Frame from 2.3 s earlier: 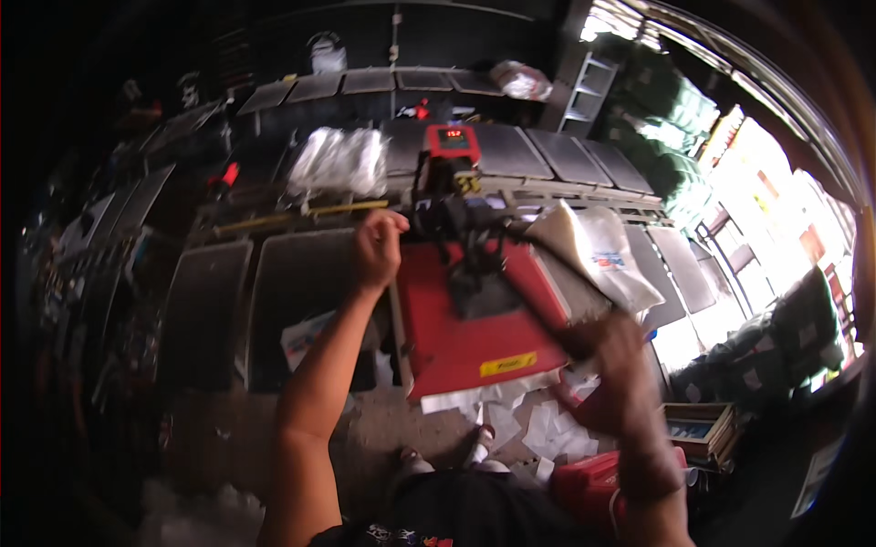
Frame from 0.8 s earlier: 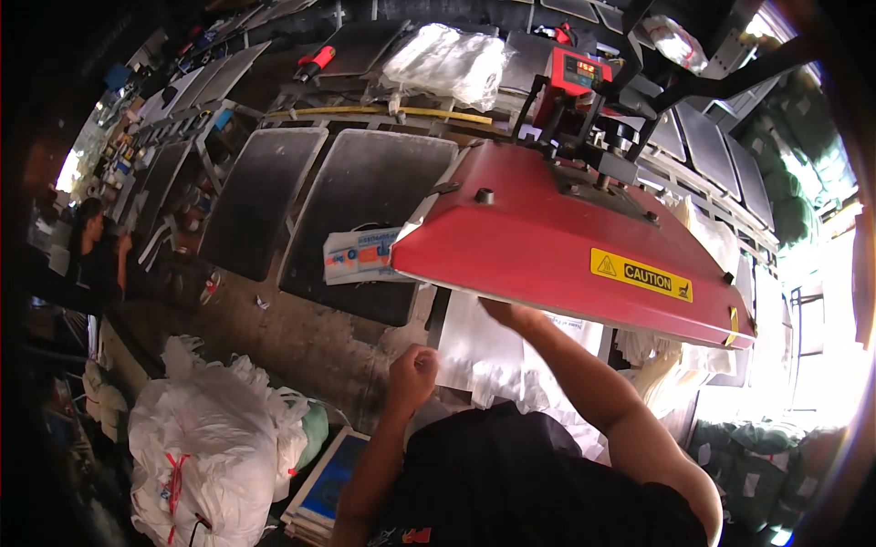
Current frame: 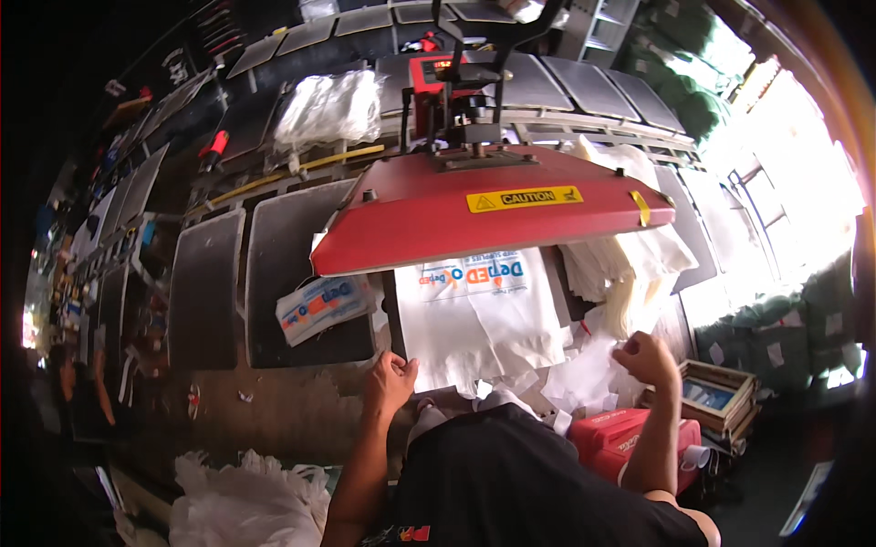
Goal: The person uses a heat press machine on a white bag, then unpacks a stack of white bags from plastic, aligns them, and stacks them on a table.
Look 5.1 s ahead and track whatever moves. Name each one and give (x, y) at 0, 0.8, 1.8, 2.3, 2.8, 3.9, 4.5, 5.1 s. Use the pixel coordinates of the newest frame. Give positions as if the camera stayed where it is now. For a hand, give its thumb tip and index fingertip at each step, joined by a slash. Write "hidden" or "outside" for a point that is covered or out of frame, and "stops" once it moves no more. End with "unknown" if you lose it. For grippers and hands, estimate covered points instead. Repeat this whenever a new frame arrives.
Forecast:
white bag with printed logo: (476, 312) (531, 267) (648, 215) (627, 216) (644, 228) hidden hidden hidden
stack of plain white bags: (328, 109) (328, 109) (328, 109) (328, 109) (328, 109) (328, 109) (319, 106) (214, 146)
clear plastic wrapping: (328, 109) (328, 109) (328, 109) (328, 109) (328, 109) (328, 109) (322, 111) (216, 148)
left hand: (416, 363)/(399, 366) (494, 329)/(483, 324) (620, 278)/(602, 258) (520, 382)/(515, 353) (398, 443)/(391, 435) (295, 186)/(288, 178) (318, 138)/(318, 139) (161, 160)/(157, 165)
right hand: (617, 353)/(629, 354) (614, 260)/(613, 248) (699, 270)/(689, 254) (692, 257)/(688, 242) (620, 288)/(641, 263) (557, 448)/(561, 441) outside (470, 481)/(470, 483)

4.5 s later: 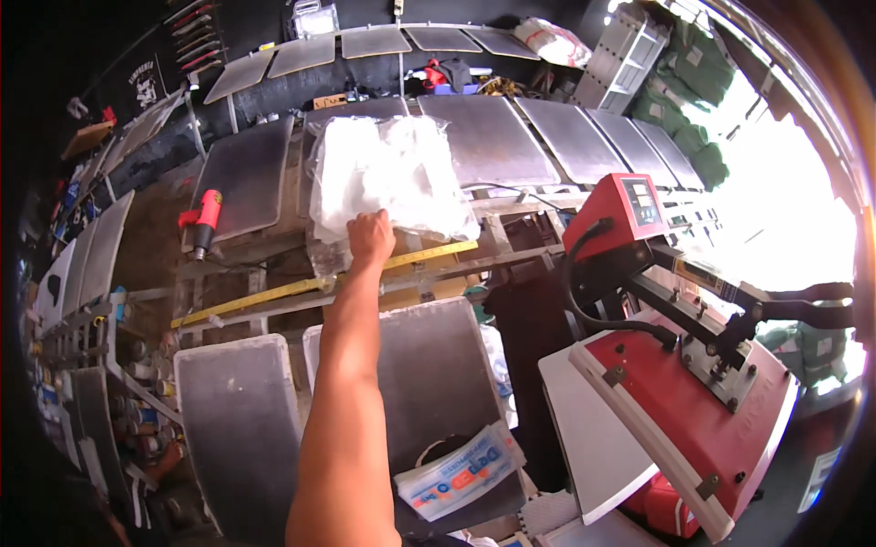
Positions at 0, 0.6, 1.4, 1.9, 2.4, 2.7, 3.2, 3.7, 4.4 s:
stack of plain white bags: (387, 175) (275, 301) (272, 460) (232, 476) (263, 471) (265, 456) (250, 473) (245, 460) (244, 486)
clear plastic wrapping: (387, 181) (271, 296) (276, 462) (232, 471) (264, 465) (265, 451) (260, 469) (250, 456) (246, 484)
left hand: (383, 222)/(382, 222) (136, 310)/(130, 321) (253, 523)/(251, 516) (210, 489)/(213, 483) (265, 466)/(248, 441) (323, 524)/(320, 509) (332, 497)/(312, 492) (341, 478)/(338, 479) (233, 539)/(205, 528)
right hand: outside outside (465, 486)/(468, 470) (341, 476)/(360, 464) (389, 511)/(388, 504) (392, 452)/(401, 436) (414, 505)/(411, 506) (372, 518)/(378, 516) (340, 473)/(344, 461)

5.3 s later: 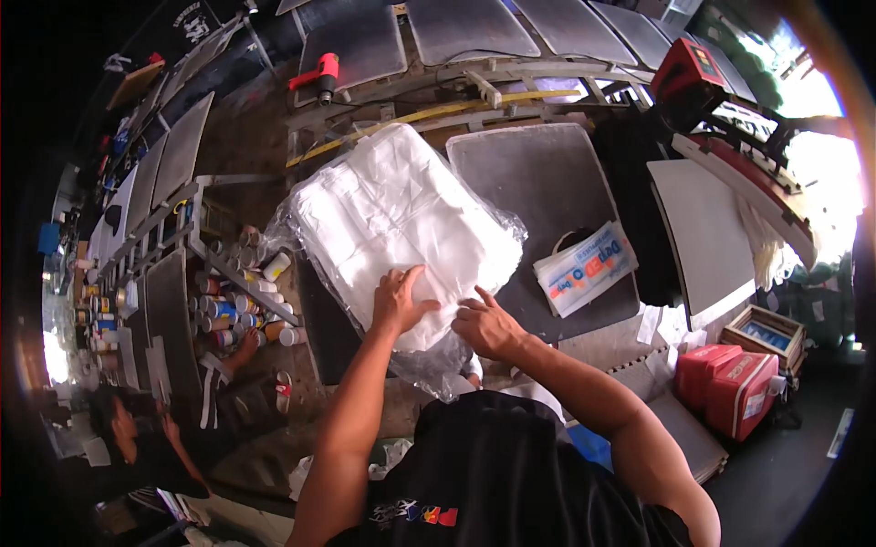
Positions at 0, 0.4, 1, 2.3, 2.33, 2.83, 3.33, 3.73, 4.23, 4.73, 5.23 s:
stack of plain white bags: (404, 232) (401, 235) (404, 247) (411, 261) (412, 260) (455, 284) (503, 247) (416, 257) (407, 248) stops
clear plastic wrapping: (401, 246) (399, 248) (400, 269) (394, 269) (393, 267) (398, 283) (220, 358) (171, 255) (522, 246) (543, 336) (506, 260)
thin white binding string: hidden hidden hidden (397, 240) (400, 238) (475, 273) (529, 186) (411, 257) (408, 247) stops
left hand: (437, 302)/(424, 271) (392, 262)/(395, 260) (395, 290)/(396, 283) (298, 320)/(294, 313) (295, 318)/(293, 312) (198, 304)/(204, 290) (105, 373)/(103, 352) (68, 338)/(61, 278) (493, 295)/(483, 240) (437, 322)/(441, 284) (504, 298)/(502, 235)
right hand: (467, 336)/(456, 327) (535, 399)/(537, 394) (458, 311)/(460, 292) (395, 256)/(403, 255) (396, 255)/(404, 253) (487, 321)/(508, 299) (548, 224)/(571, 223) (414, 270)/(421, 238) (500, 259)/(508, 236) (502, 321)/(498, 271) (505, 329)/(528, 280)

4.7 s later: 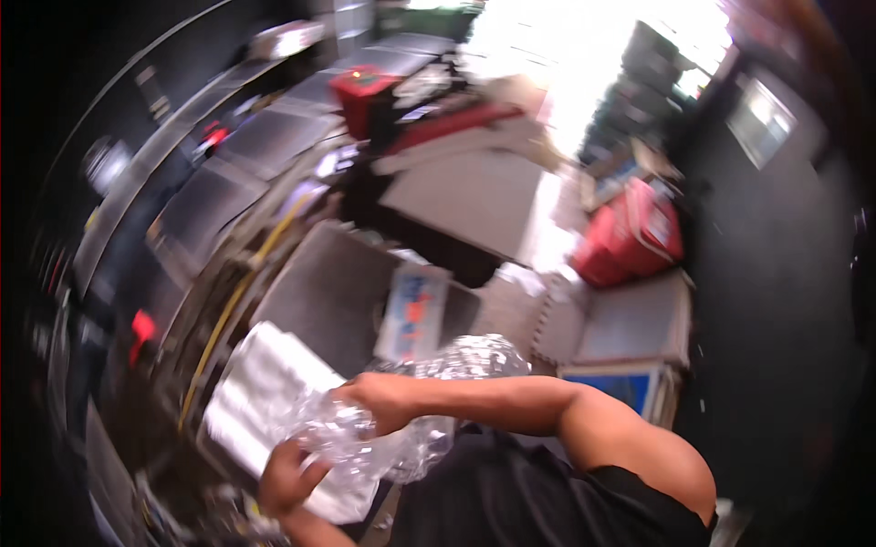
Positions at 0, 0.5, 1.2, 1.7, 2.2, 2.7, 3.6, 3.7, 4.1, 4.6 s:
clear plastic wrapping: (383, 417) (314, 396) (341, 365) (261, 391) (184, 258) (180, 282) (195, 268) (195, 265) (180, 283) (180, 283)
thin white binding string: (293, 419) (293, 419) (293, 419) (293, 419) (293, 419) (293, 419) (293, 419) (293, 419) (293, 419) (304, 434)
left hand: (327, 464)/(312, 437) (362, 403)/(318, 367) (335, 436)/(297, 390) (297, 396)/(290, 392) (296, 425)/(270, 419) (304, 434)/(285, 424) (299, 433)/(276, 419) (298, 432)/(275, 419) (286, 437)/(271, 425) (286, 453)/(285, 458)
right hand: (364, 426)/(328, 399) (366, 431)/(345, 389) (351, 354)/(341, 346) (321, 382)/(283, 347) (208, 263)/(183, 245) (193, 293)/(197, 291) (196, 299)/(199, 291) (196, 298)/(199, 291) (303, 435)/(281, 425) (309, 426)/(305, 417)

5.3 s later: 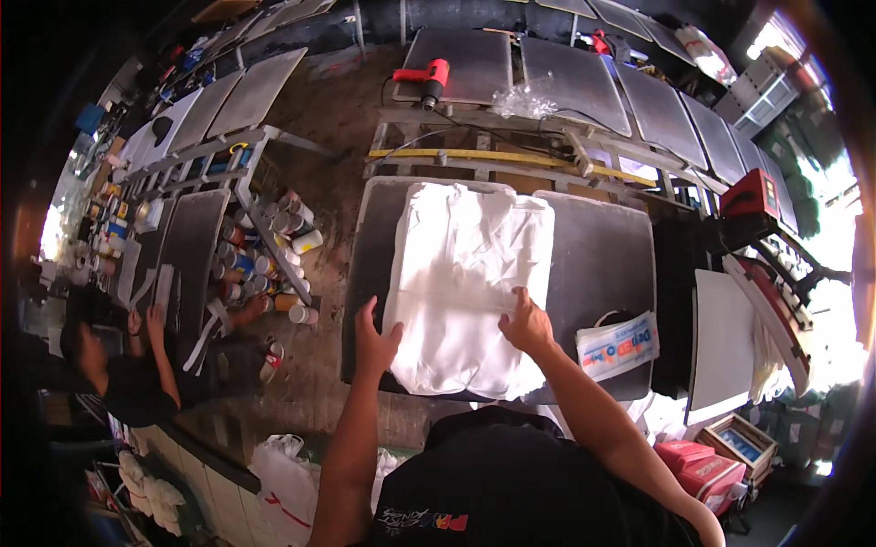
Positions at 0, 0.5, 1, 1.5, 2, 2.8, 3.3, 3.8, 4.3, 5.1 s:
thin white binding string: (472, 301) (477, 310) (474, 319) (488, 329) (496, 332) (467, 306) stops
left hand: (400, 327)/(379, 301) (479, 303)/(484, 277) (465, 287)/(467, 273) (504, 327)/(504, 298) (482, 303)/(488, 290) (459, 323)/(441, 309) (476, 331)/(458, 320) (457, 347)/(451, 337) (415, 435)/(410, 434) (328, 447)/(333, 449)
right hand: (503, 316)/(509, 296) (474, 328)/(481, 327) (487, 340)/(498, 340) (493, 334)/(504, 344) (508, 350)/(513, 364) (525, 335)/(525, 322) (528, 359)/(544, 340) (546, 368)/(551, 356) (519, 340)/(518, 328) (370, 332)/(373, 324)

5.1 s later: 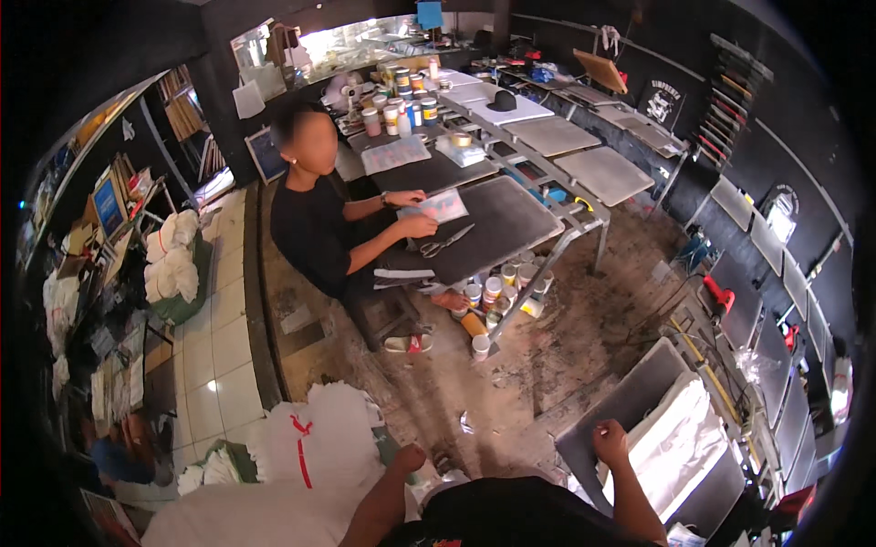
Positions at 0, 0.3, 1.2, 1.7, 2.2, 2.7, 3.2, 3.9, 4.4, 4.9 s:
metal scissors: (443, 242) (443, 242) (445, 249) (630, 454) (644, 486) (648, 472) (639, 473) (673, 478) (657, 419) (577, 364)
thin white binding string: (662, 463) (662, 463) (662, 463) (662, 463) (662, 463) (652, 470) (652, 473) (651, 480) (595, 535) hidden
left hand: (421, 457)/(418, 460) (415, 432)/(409, 434) (449, 261)/(445, 256) (596, 455)/(602, 449) (597, 486)/(611, 480) (616, 483)/(620, 473) (606, 476)/(616, 466) (645, 485)/(660, 465) (626, 433)/(632, 408) (541, 388)/(555, 368)
right hand: (595, 430)/(598, 426) (591, 423)/(594, 422) (546, 524)/(545, 527) (620, 451)/(615, 452) (651, 475)/(641, 477) (649, 482)/(647, 483) (656, 482)/(650, 484) (650, 484)/(646, 486) outside (646, 528)/(646, 529)

